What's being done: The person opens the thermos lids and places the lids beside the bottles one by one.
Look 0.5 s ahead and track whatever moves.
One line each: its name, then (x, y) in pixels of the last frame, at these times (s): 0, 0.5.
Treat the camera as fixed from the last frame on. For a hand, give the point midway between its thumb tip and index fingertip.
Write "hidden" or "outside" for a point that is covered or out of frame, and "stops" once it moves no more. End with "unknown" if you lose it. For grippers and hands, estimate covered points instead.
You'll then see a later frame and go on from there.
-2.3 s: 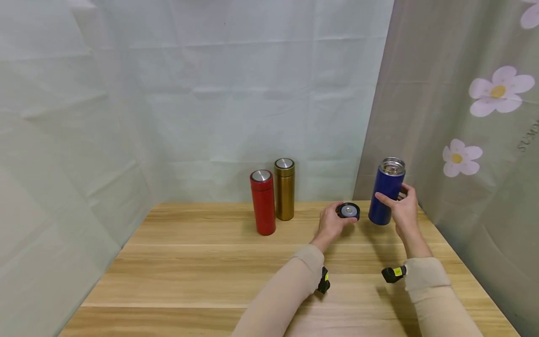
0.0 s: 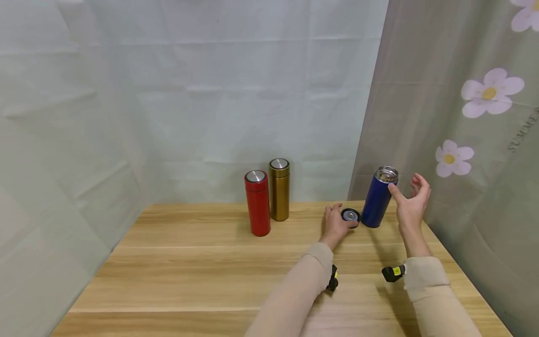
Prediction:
left hand: (342, 213) (335, 203)
right hand: (395, 179) (378, 176)

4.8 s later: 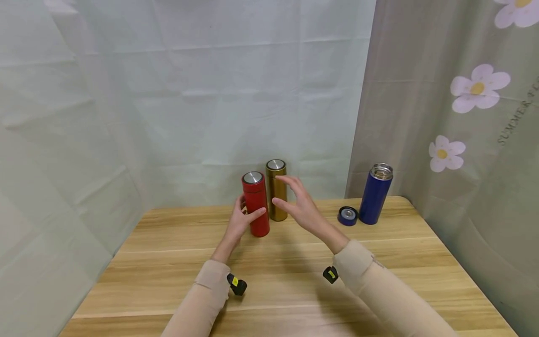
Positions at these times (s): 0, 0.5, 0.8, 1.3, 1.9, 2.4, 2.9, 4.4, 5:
red thermos bottle: (257, 209) (256, 208) (256, 208) (255, 208) (260, 211) (271, 211) (281, 215) (293, 223) (295, 222)
red thermos lid: (253, 181) (253, 180) (254, 181) (253, 180) (258, 180) (272, 180) (284, 185) (298, 192) (299, 191)
left hand: (245, 200) (247, 200) (247, 200) (248, 200) (253, 200) (266, 202) (277, 207) (290, 218) (291, 219)
right hand: (265, 188) (258, 186) (255, 185) (254, 185) (260, 183) (269, 183) (279, 185) (287, 191) (287, 191)

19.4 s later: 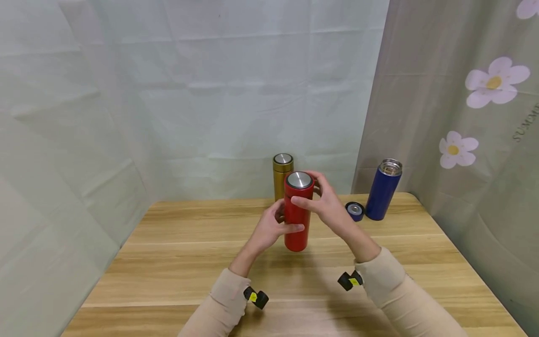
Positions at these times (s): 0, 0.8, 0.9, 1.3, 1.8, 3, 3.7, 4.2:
red thermos lid: (299, 183) (300, 185) (300, 184) (301, 186) (301, 186) (298, 186) (300, 187) (313, 176)
right hand: (289, 185) (288, 185) (287, 186) (288, 187) (291, 184) (284, 187) (288, 186) (301, 177)

